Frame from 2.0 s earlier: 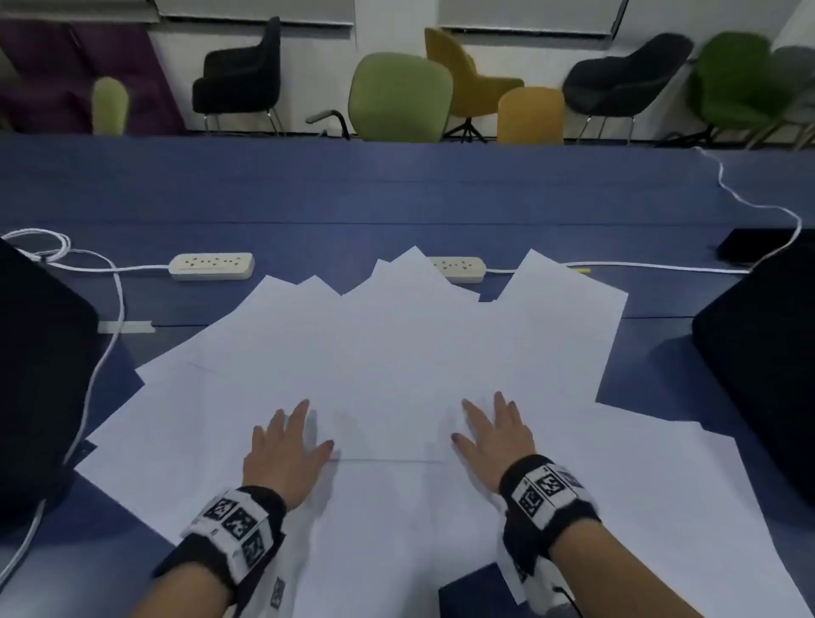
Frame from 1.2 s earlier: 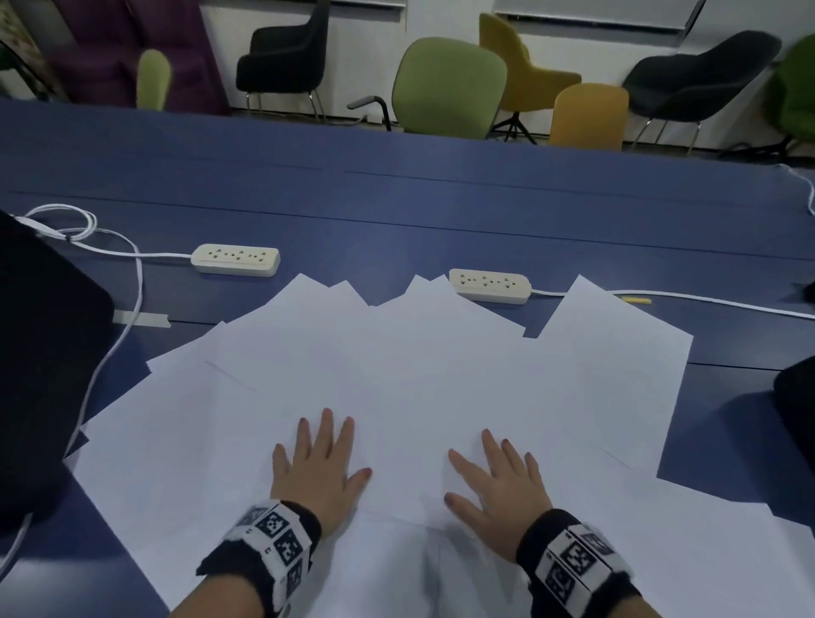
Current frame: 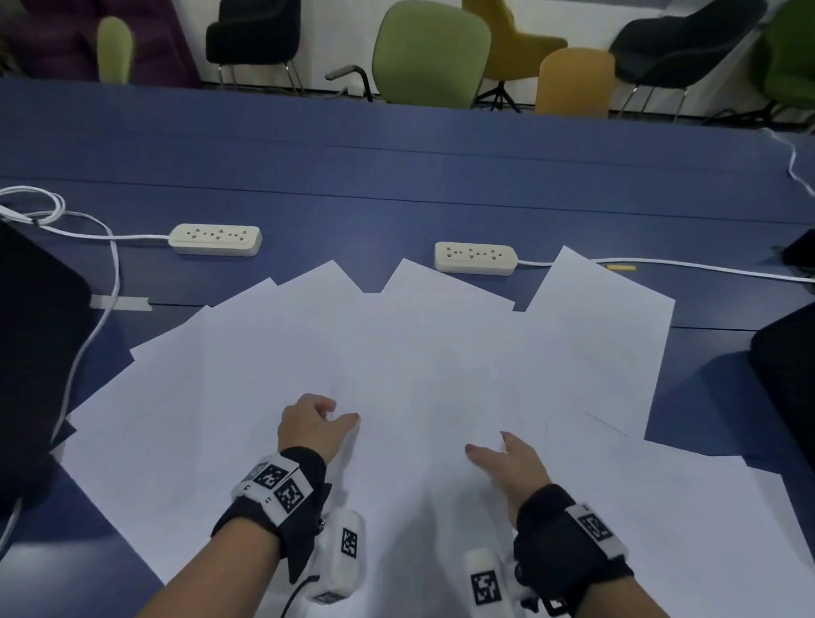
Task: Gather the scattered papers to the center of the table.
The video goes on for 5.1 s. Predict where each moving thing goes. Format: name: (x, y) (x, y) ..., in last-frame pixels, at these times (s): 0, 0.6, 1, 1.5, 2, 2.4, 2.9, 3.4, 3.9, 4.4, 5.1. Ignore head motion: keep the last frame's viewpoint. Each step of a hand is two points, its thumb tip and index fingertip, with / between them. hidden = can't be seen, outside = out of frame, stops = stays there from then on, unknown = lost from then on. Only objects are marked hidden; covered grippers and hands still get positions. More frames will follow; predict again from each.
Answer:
white paper sheets: (401, 440) (387, 439) (367, 437) (345, 441) (345, 430) (374, 481) (375, 489) (350, 492) (367, 472) (373, 461) (378, 452)
left hand: (354, 412)/(334, 404) (297, 395)/(286, 402) (263, 413)/(261, 416) (254, 419)/(256, 421) (282, 423)/(256, 413) (280, 428)/(278, 427) (263, 432)/(226, 416) (209, 471)/(131, 464) (231, 440)/(190, 455) (241, 404)/(168, 390) (247, 400)/(173, 373)
right hand: (464, 452)/(483, 435) (484, 431)/(470, 429) (454, 370)/(450, 361) (406, 378)/(413, 375) (397, 416)/(420, 410) (441, 459)/(465, 481) (445, 481)/(446, 477) (450, 470)/(455, 465) (448, 469)/(455, 462) (450, 468)/(455, 465) (463, 448)/(466, 443)

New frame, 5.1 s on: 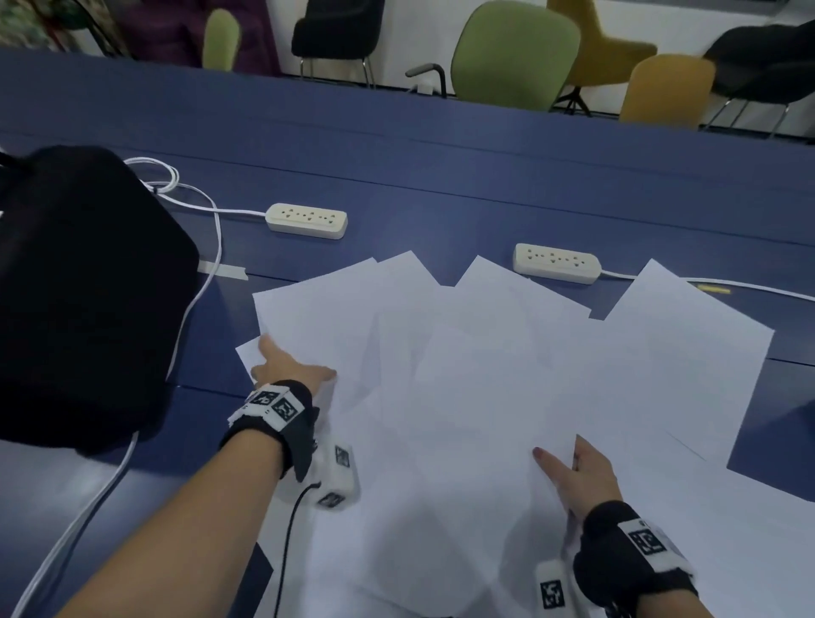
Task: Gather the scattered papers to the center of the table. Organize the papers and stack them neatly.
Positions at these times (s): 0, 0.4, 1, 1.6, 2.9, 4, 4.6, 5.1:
white paper sheets: (452, 440) (454, 435) (451, 444) (454, 442) (451, 435) (466, 310) (470, 432) (467, 438)
left hand: (332, 372)/(268, 339) (317, 358)/(316, 353) (329, 418)/(302, 420) (343, 405)/(287, 404) (353, 403)/(346, 397) (405, 291)/(415, 252) (391, 417)/(373, 358) (365, 404)/(354, 422)
right hand: (538, 449)/(542, 445) (539, 449)/(546, 451) (539, 449)/(544, 442) (539, 449)/(542, 440) (538, 447)/(540, 439) (550, 455)/(538, 448) (558, 441)/(552, 440) (542, 437)/(555, 442)

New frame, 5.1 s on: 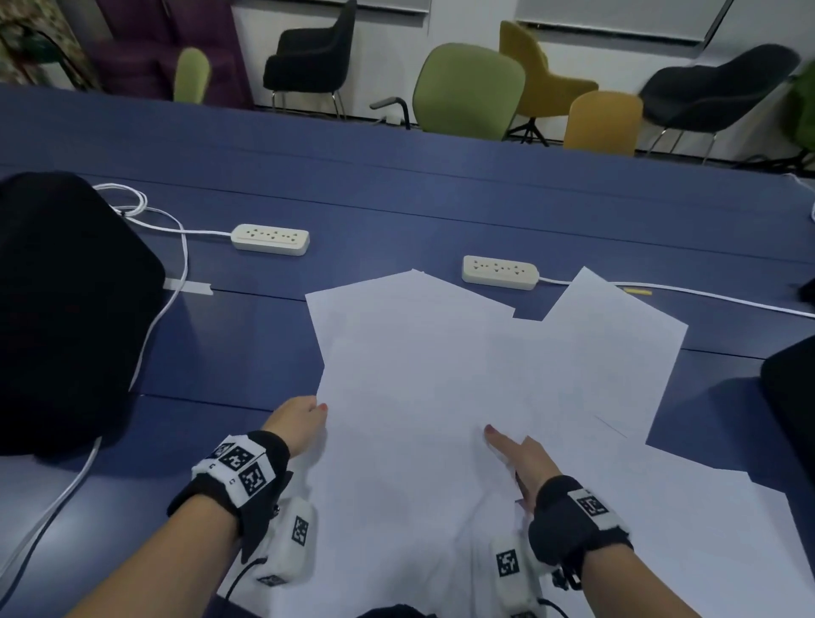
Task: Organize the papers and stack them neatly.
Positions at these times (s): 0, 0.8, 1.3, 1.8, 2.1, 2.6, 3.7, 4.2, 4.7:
white paper sheets: (414, 427) (410, 436) (433, 439) (461, 454) (453, 450) (447, 449) (437, 436) (422, 435) (420, 436)
left hand: (320, 401)/(308, 415) (347, 431)/(351, 422) (376, 425)/(376, 430) (410, 423)/(404, 422) (394, 428)/(393, 431) (377, 435)/(382, 421) (360, 436)/(364, 417) (338, 431)/(341, 411) (347, 433)/(351, 414)
right hand: (480, 422)/(498, 429) (466, 467)/(461, 452) (557, 454)/(567, 442) (577, 489)/(581, 473) (638, 530)/(689, 524) (617, 456)/(629, 430) (538, 455)/(525, 446) (546, 458)/(557, 439) (525, 428)/(566, 419)

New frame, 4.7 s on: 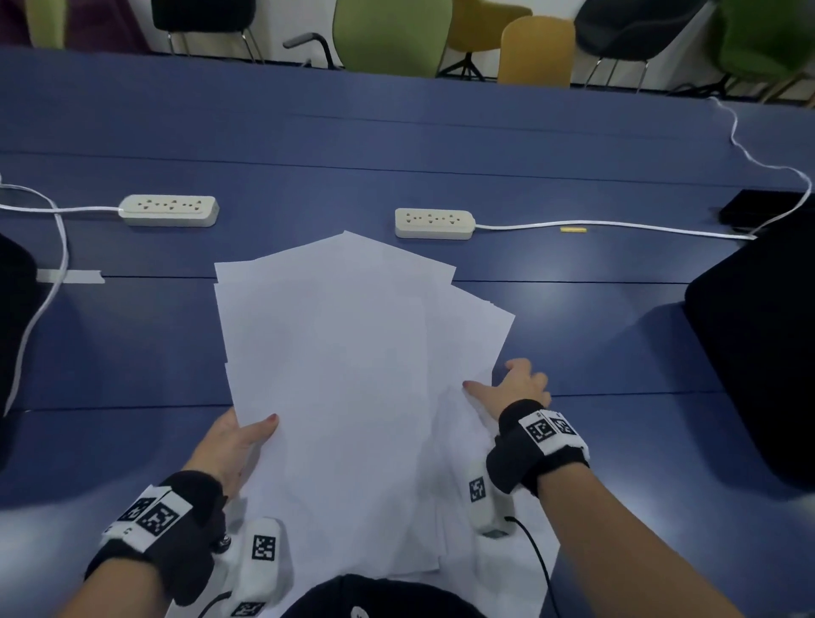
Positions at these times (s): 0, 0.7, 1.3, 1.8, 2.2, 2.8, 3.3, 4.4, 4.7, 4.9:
white paper sheets: (359, 408) (364, 416) (361, 416) (357, 412) (345, 411) (351, 409) (352, 411) (380, 410) (385, 408) (376, 416)
right hand: (466, 383)/(507, 367) (493, 486)/(526, 436) (500, 357)/(474, 324) (464, 421)/(490, 389) (451, 385)/(511, 366) (463, 381)/(492, 393) (441, 380)/(459, 376) (522, 379)/(516, 371) (584, 338)/(585, 335) (658, 297)/(653, 292)

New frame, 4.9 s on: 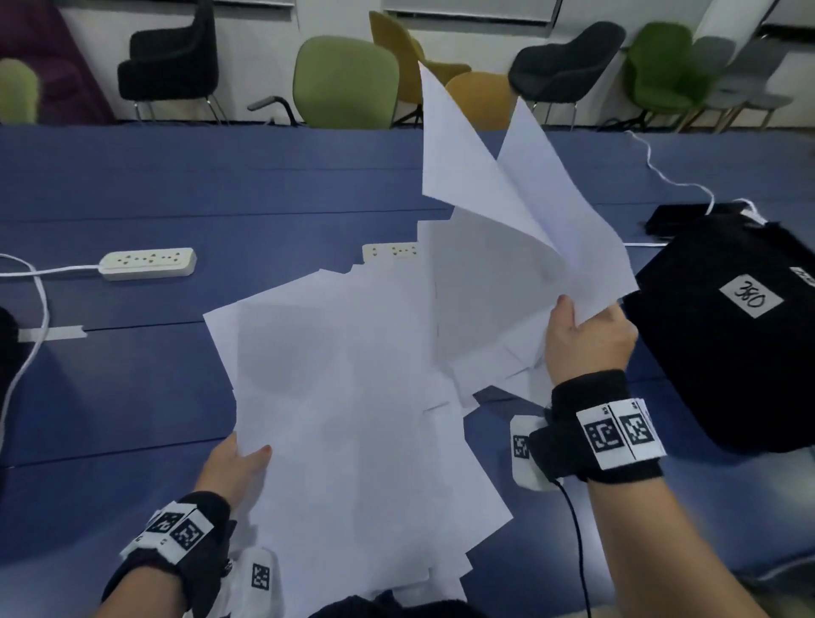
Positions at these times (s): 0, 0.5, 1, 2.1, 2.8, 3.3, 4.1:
white paper sheets: (357, 427) (375, 395) (348, 429) (340, 422) (342, 422) (319, 427) (330, 424)
left hand: (270, 442)/(259, 432) (275, 445)/(262, 424) (292, 447)/(280, 425) (275, 461)/(275, 439) (264, 455)/(267, 433) (235, 458)/(241, 445) (261, 450)/(267, 434)
right hand: (573, 293)/(573, 292) (494, 325)/(489, 315) (416, 399)/(415, 379) (432, 408)/(421, 401) (397, 361)/(415, 363) (406, 368)/(451, 349) (404, 393)/(417, 389)

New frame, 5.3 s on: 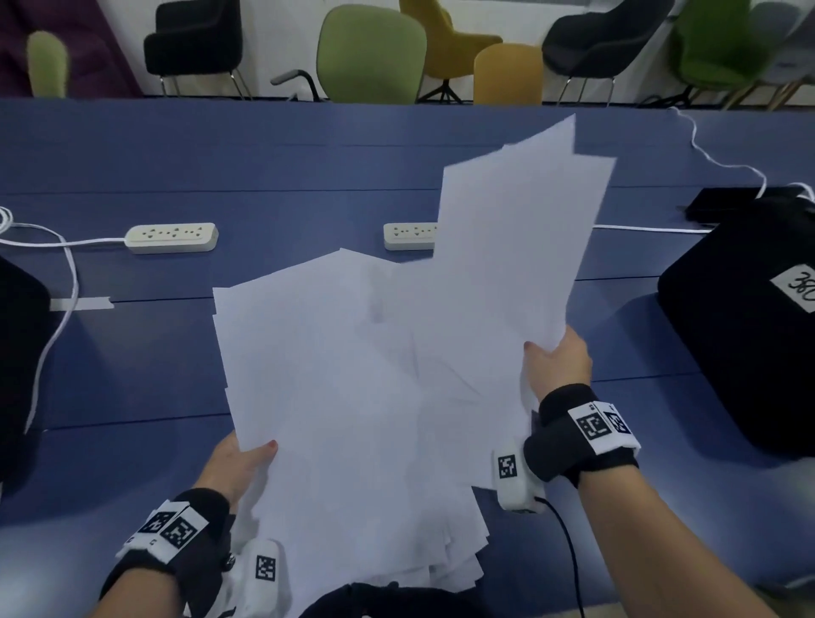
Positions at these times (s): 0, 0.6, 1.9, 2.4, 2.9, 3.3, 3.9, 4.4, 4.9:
left hand: (274, 442)/(275, 425) (275, 444)/(277, 424) (280, 434)/(278, 418) (264, 425)/(273, 415) (262, 429)/(270, 417) (266, 433)/(275, 420) (270, 413)/(273, 404) (296, 429)/(296, 414) (306, 432)/(305, 400)
right hand: (538, 342)/(538, 326) (517, 329)/(532, 332) (444, 429)/(441, 406) (486, 392)/(473, 377) (479, 372)/(486, 358) (462, 353)/(481, 331) (464, 371)/(465, 360) (451, 389)/(437, 374) (424, 378)/(471, 327)

